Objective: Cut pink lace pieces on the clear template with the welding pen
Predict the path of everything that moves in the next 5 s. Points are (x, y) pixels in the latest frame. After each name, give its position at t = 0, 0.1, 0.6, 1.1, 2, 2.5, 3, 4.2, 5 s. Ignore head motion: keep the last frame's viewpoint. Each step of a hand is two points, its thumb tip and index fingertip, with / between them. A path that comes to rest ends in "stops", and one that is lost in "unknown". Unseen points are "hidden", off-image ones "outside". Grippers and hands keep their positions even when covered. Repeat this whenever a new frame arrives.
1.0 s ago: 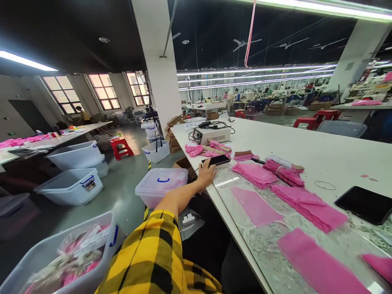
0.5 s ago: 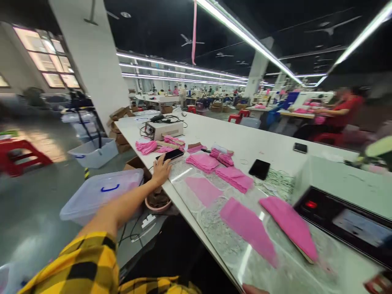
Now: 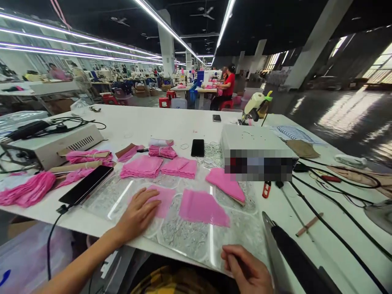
longer pink lace piece: (158, 201) (150, 200) (149, 189) (149, 189) (149, 189) (149, 195) (152, 196) (154, 193) (154, 192)
shorter pink lace piece: (203, 207) (203, 207) (203, 207) (208, 211) (207, 208) (191, 205) (203, 211) (200, 208) (202, 207)
left hand: (149, 207)/(157, 203) (160, 206)/(168, 205) (173, 198)/(179, 200) (197, 206)/(199, 206) (201, 208)/(204, 201) (166, 186)/(169, 184) (146, 193)/(153, 188) (155, 203)/(163, 199) (181, 217)/(190, 219)

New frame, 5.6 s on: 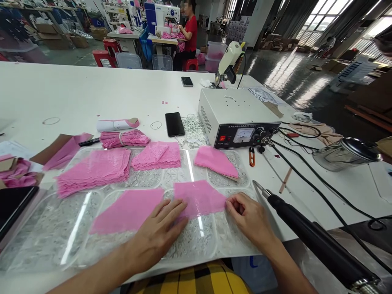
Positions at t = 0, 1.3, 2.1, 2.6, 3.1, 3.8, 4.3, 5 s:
black welding pen: (311, 234) (311, 234) (311, 234) (311, 234) (326, 237) (344, 232) (330, 225) (330, 225)
left hand: (172, 226)/(187, 221) (158, 214)/(186, 207) (212, 209)/(226, 203) (214, 210)/(225, 203) (216, 210)/(227, 203) stops
right hand: (229, 201)/(230, 208) (231, 202)/(232, 209) (248, 215)/(234, 204) (265, 226)/(259, 217) (304, 221)/(321, 207) (334, 225)/(310, 213) (321, 218)/(300, 208) (316, 216)/(299, 206)

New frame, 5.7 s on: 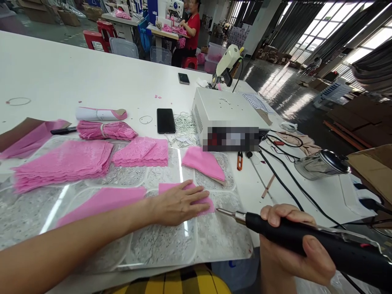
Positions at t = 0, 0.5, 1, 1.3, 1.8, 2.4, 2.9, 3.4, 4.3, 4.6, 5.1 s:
black welding pen: (315, 242) (280, 262) (218, 283) (193, 278) (183, 269) (189, 277) (150, 281) (121, 272) (129, 263) (123, 264) (123, 259)
longer pink lace piece: (105, 203) (105, 203) (105, 203) (105, 203) (105, 203) (105, 203) (111, 214) (106, 217) stops
left hand: (200, 214)/(207, 207) (162, 208)/(179, 206) (140, 223)/(161, 220) (143, 225)/(162, 221) (143, 226)/(162, 221) (122, 221)/(149, 214) (111, 249)/(130, 228) (108, 246)/(126, 225) stops
right hand: (309, 242)/(290, 220) (302, 255)/(277, 233) (233, 258)/(220, 236) (216, 252)/(206, 232) (208, 247)/(200, 227) (218, 249)/(206, 228) (189, 256)/(178, 231) (172, 247)/(161, 226) (176, 250)/(167, 229) (174, 247)/(167, 225) (175, 246)/(165, 223)

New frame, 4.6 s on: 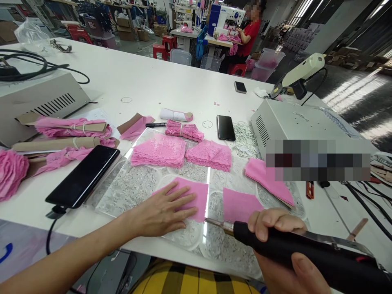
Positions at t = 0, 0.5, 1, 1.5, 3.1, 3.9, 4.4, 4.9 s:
black welding pen: (303, 253) (301, 250) (303, 249) (299, 248) (244, 230) (192, 227) (186, 225) (189, 223)
left hand: (185, 226)/(198, 211) (184, 225)/(197, 211) (184, 227)/(199, 211) (185, 227)/(198, 211) (142, 203)/(163, 205) (144, 203)/(162, 208) (145, 204)/(161, 208) (142, 202)/(159, 206)
right hand: (299, 255)/(281, 230) (299, 254)/(279, 227) (299, 254)/(279, 227) (293, 254)/(275, 229) (257, 232)/(240, 213) (185, 226)/(178, 205) (179, 224)/(174, 207) (182, 217)/(176, 204)

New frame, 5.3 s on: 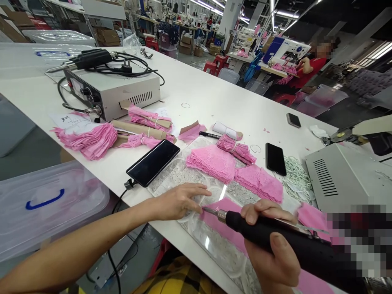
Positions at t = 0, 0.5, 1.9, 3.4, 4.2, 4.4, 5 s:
black welding pen: (291, 243) (288, 242) (326, 230) outside outside outside outside
left hand: (189, 202)/(202, 216) (187, 203)/(201, 216) (213, 217)/(225, 215) (213, 215)/(230, 213) stops
right hand: (274, 232)/(266, 217) (268, 228)/(262, 218) (302, 211)/(297, 203) (367, 248)/(356, 238) outside/(373, 254) outside/(373, 255) outside/(375, 259)

